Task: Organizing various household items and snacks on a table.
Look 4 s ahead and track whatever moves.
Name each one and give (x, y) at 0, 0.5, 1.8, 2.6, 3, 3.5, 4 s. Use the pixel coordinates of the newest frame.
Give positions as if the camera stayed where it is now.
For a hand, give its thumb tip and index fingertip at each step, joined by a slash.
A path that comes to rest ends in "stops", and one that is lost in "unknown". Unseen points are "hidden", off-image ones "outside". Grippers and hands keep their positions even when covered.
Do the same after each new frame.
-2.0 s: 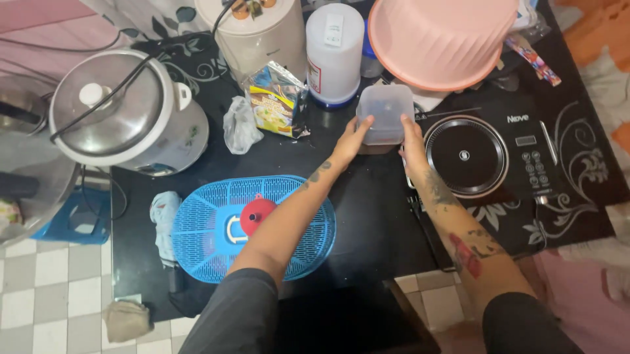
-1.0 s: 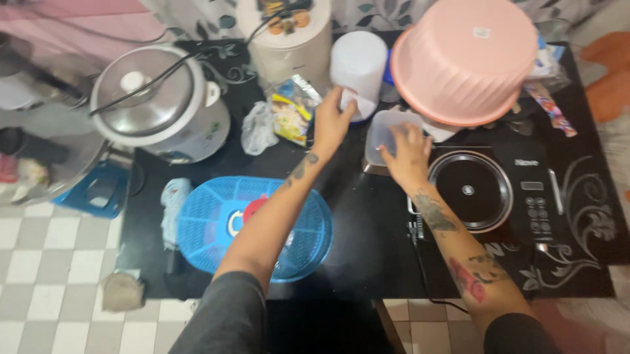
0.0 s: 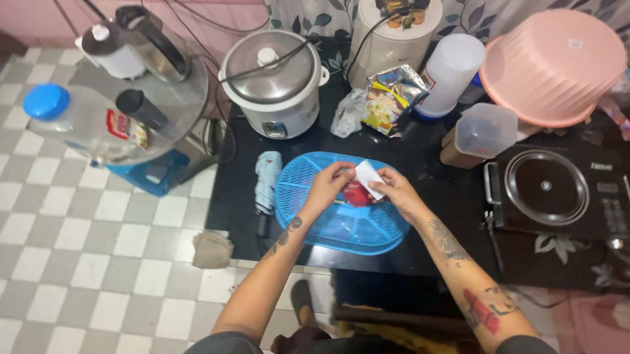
small white paper card: (370, 179) (391, 180) (247, 216) (227, 224) (227, 224) hidden hidden
thin translucent plastic bag: (349, 112) (348, 114) (258, 202) (245, 214) (238, 224) (247, 226) (247, 226)
left hand: (353, 173)/(355, 167) (334, 120)/(334, 111) (206, 182)/(215, 188) (199, 205)/(191, 209) (194, 214)/(196, 208) (257, 206)/(260, 201) (346, 160)/(347, 153)
right hand: (370, 182)/(370, 179) (390, 180)/(391, 177) (247, 216)/(249, 212) (237, 218)/(234, 204) (276, 217)/(277, 204) (383, 237)/(394, 223) (431, 175)/(444, 162)

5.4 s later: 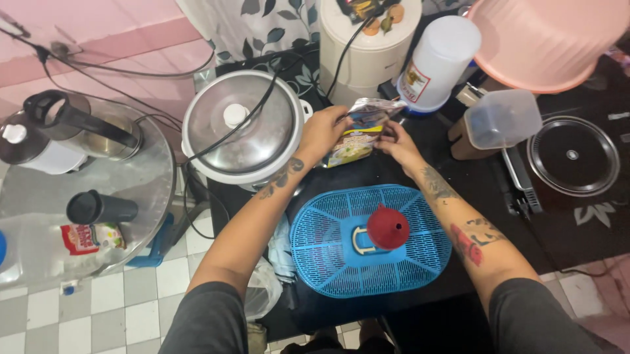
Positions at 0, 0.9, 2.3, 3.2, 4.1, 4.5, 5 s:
yellow foil snack bag: (360, 133) (360, 108) (352, 149) stops
black induction cooker: (576, 157) (576, 157) (576, 157) (576, 157) (576, 157) (604, 195) outside
left hand: (351, 122)/(349, 114) (347, 86)/(345, 81) (486, 301)/(482, 283) (552, 303)/(544, 287) (544, 227)/(520, 216) (563, 208)/(526, 197) (591, 215)/(552, 205)
right hand: (376, 144)/(383, 121) (375, 110)/(382, 99) (579, 297)/(572, 271) outside outside outside outside

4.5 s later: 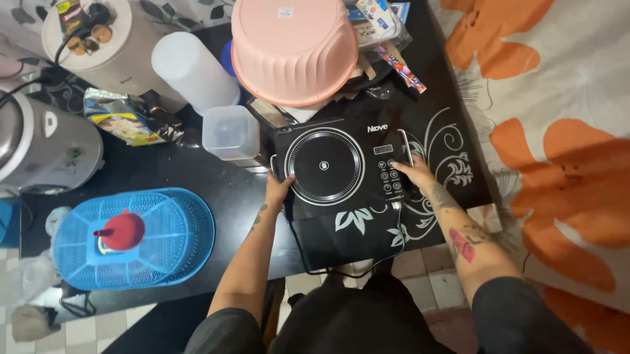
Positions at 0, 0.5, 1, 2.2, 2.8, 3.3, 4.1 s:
black induction cooker: (340, 165) (382, 179) (396, 182) (392, 167) stops
pink plastic basin: (294, 47) (294, 47) (294, 47) (322, 54) (353, 154) (267, 227) (249, 202)
left hand: (294, 175)/(275, 166) (337, 186)/(309, 175) (295, 171)/(289, 168) (282, 126)/(276, 113) (266, 190)/(257, 177) (195, 229)/(194, 225) (239, 145)/(232, 132)
right hand: (393, 163)/(401, 155) (437, 179)/(441, 172) (429, 134)/(441, 119) (407, 72)/(393, 78) (418, 115)/(393, 122) (319, 180)/(314, 185) (307, 90)/(315, 92)

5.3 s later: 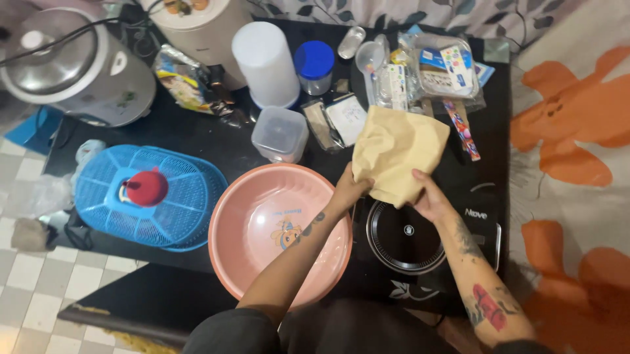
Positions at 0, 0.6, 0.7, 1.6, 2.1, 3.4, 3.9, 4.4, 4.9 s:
brown paper bag: (399, 154) (351, 112) (306, 91) (255, 119) (244, 123) (201, 135) stops
round black tray: (418, 84) (418, 84) (418, 84) hidden hidden (427, 82) (427, 79) (409, 150) (408, 207)
left hand: (372, 180)/(365, 164) (328, 147)/(329, 144) (283, 130)/(275, 118) (227, 132)/(227, 134) (216, 142)/(202, 143) (392, 92)/(374, 82) (388, 107)/(376, 93) (368, 198)/(355, 179) (359, 261)/(349, 237)
right hand: (416, 170)/(404, 167) (383, 138)/(369, 130) (352, 124)/(341, 118) (253, 129)/(255, 129) (246, 130)/(256, 98) (466, 122)/(470, 120) (471, 132)/(489, 124) (460, 229)/(479, 215) (444, 307)/(466, 293)

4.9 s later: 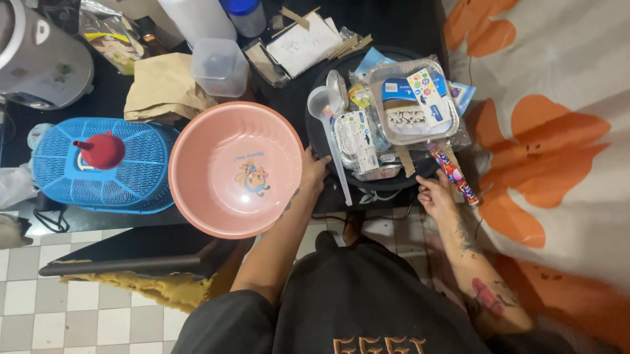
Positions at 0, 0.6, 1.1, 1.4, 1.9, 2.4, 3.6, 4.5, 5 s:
round black tray: (379, 123) (371, 132) (363, 138) stops
pack of small foil tins: (356, 142) (356, 142) (367, 152) (371, 152) (318, 140) (290, 131) (246, 168) stops
small oval foil tin: (337, 90) (337, 90) (337, 90) (337, 90) (337, 90) hidden (301, 101) (291, 132) (271, 138)
left hand: (330, 158)/(317, 141) (325, 165)/(307, 144) (365, 154)/(335, 145) (359, 149)/(332, 140) (325, 131)/(303, 121) (280, 139)/(278, 127) (302, 132)/(302, 114) (288, 152)/(285, 138) (268, 168)/(265, 158)
right hand: (418, 179)/(437, 166) (427, 180)/(423, 179) (384, 157)/(388, 134) (390, 170)/(391, 164) (336, 149)/(346, 124) (314, 134)/(305, 131) (326, 174)/(324, 161) (310, 154)/(303, 150) (290, 149)/(294, 139)

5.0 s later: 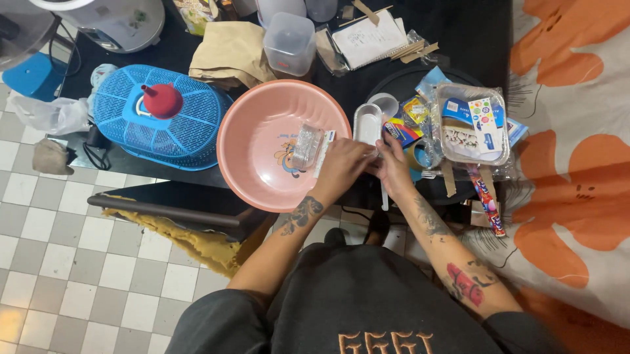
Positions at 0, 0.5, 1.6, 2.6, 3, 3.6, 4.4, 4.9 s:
small oval foil tin: (367, 126) (319, 145) (331, 157) (331, 157) (331, 157) hidden hidden hidden
translucent plastic ladle: (384, 110) (384, 110) (319, 121) (293, 151) (293, 151) (293, 151) (293, 151) hidden
pack of square foil trays: (472, 124) (472, 124) (472, 124) (470, 126) (455, 111) (364, 121) (311, 149) (324, 143)
long colorful candy packet: (487, 202) (487, 202) (487, 202) (487, 202) (487, 202) (487, 202) (487, 202) (488, 143)
left hand: (366, 159)/(367, 148) (314, 150)/(308, 140) (313, 152)/(304, 140) (458, 128)/(428, 112) (429, 119)/(418, 101) (330, 127)/(319, 113) (287, 146)/(273, 129) (415, 132)/(414, 119)
right hand: (382, 142)/(382, 130) (358, 154)/(354, 147) (334, 182)/(332, 170) (515, 149)/(525, 144) (510, 132)/(510, 125) (398, 132)/(403, 131) (355, 159)/(366, 150) (489, 146)/(497, 136)

